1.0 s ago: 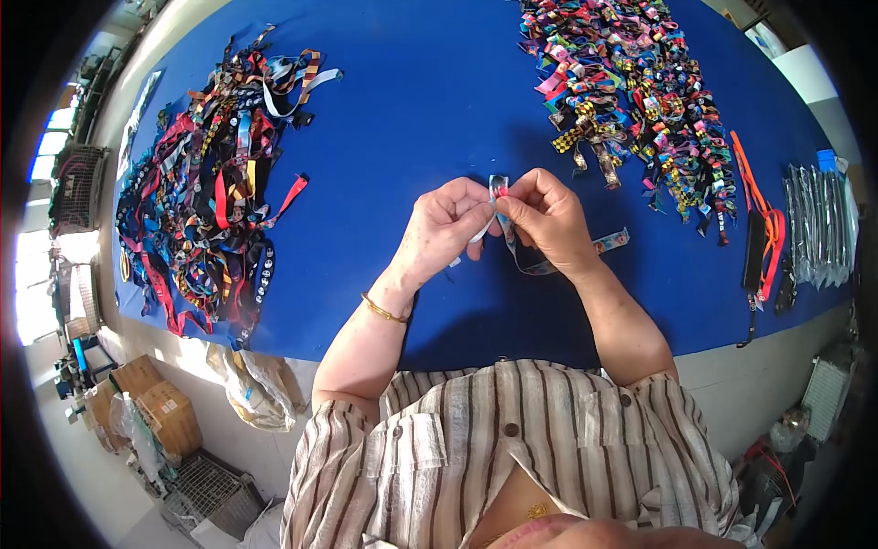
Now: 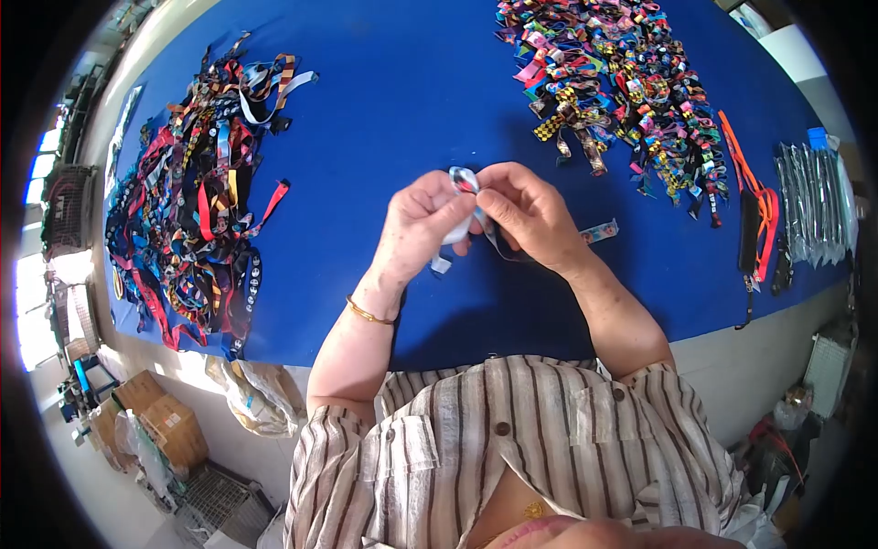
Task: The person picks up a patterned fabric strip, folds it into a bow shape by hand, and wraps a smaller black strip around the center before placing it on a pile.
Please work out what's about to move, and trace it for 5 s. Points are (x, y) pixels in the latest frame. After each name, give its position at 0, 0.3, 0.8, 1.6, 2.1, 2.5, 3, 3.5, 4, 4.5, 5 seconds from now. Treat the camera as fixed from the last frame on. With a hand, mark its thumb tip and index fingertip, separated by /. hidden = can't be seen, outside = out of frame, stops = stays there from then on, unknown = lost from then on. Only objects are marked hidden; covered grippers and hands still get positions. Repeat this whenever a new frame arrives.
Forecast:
light blue patterned fabric strip: (469, 199) (454, 192) (436, 188) (473, 202) (475, 203) (467, 195) (471, 183) (467, 201) stops
left hand: (470, 194)/(472, 198) (430, 170)/(439, 170) (413, 162)/(426, 167) (460, 192)/(469, 202) (468, 194)/(479, 201) (462, 184)/(474, 193) (433, 171)/(447, 169) (432, 176)/(445, 178) (431, 171)/(449, 177) (446, 178)/(461, 183) (447, 179)/(443, 177)
right hand: (480, 201)/(476, 192) (466, 226)/(466, 205) (479, 212)/(478, 188) (491, 184)/(488, 175) (488, 191)/(486, 189) (479, 199)/(475, 189) (512, 169)/(507, 162) (507, 174)/(500, 175) (496, 182)/(491, 183) stops

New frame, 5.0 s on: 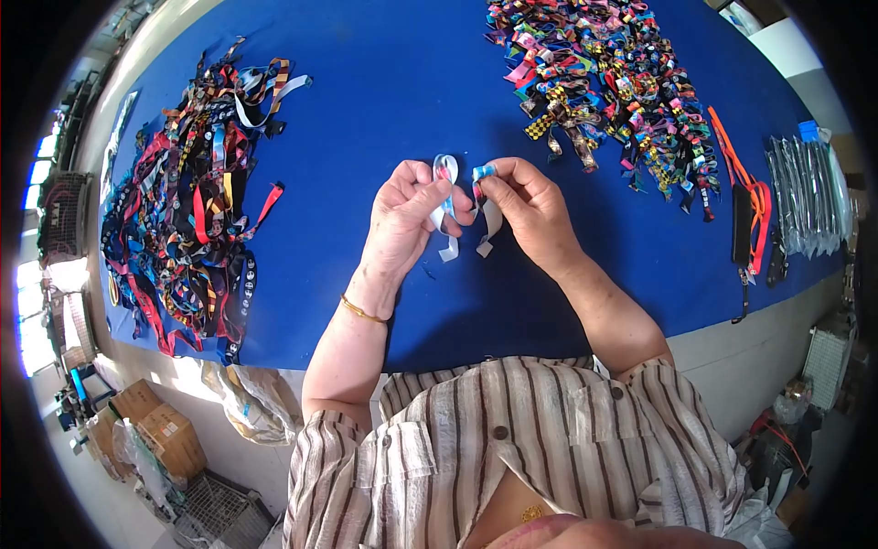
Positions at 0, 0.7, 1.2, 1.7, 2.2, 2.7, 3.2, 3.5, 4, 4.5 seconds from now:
left hand: (440, 177)/(436, 175) (454, 201)/(460, 189) (475, 208)/(467, 200) (468, 197)/(460, 196) (462, 193)/(457, 195) (469, 205)/(461, 202) (469, 206)/(461, 202) (474, 213)/(462, 209) (452, 207)/(445, 204) (462, 210)/(443, 206)
right hand: (485, 181)/(480, 181) (480, 193)/(485, 169) (485, 185)/(484, 179) (484, 188)/(482, 193) (473, 208)/(470, 187) (475, 211)/(472, 189) (482, 208)/(471, 186) (476, 198)/(475, 194) (473, 225)/(474, 213) (479, 224)/(480, 209)

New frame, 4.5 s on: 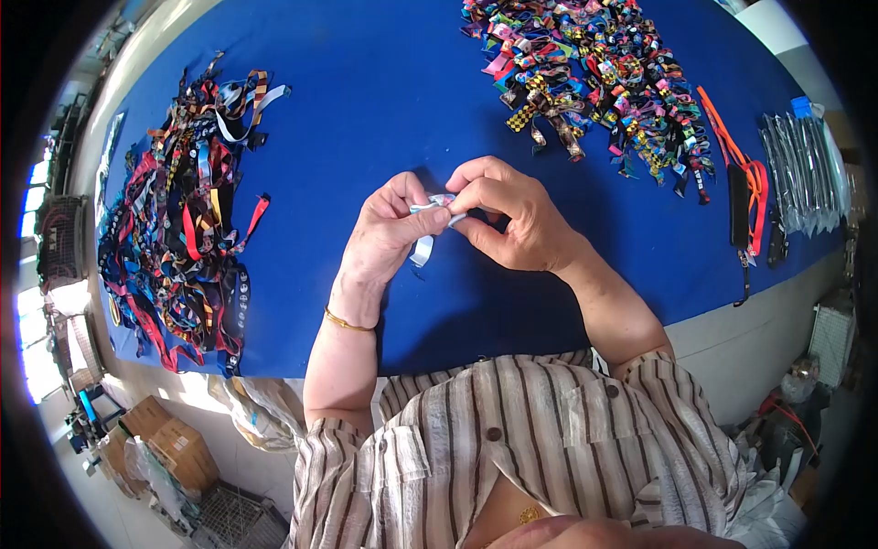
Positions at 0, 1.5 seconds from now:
left hand: (443, 210)/(423, 208) (455, 225)/(430, 218)

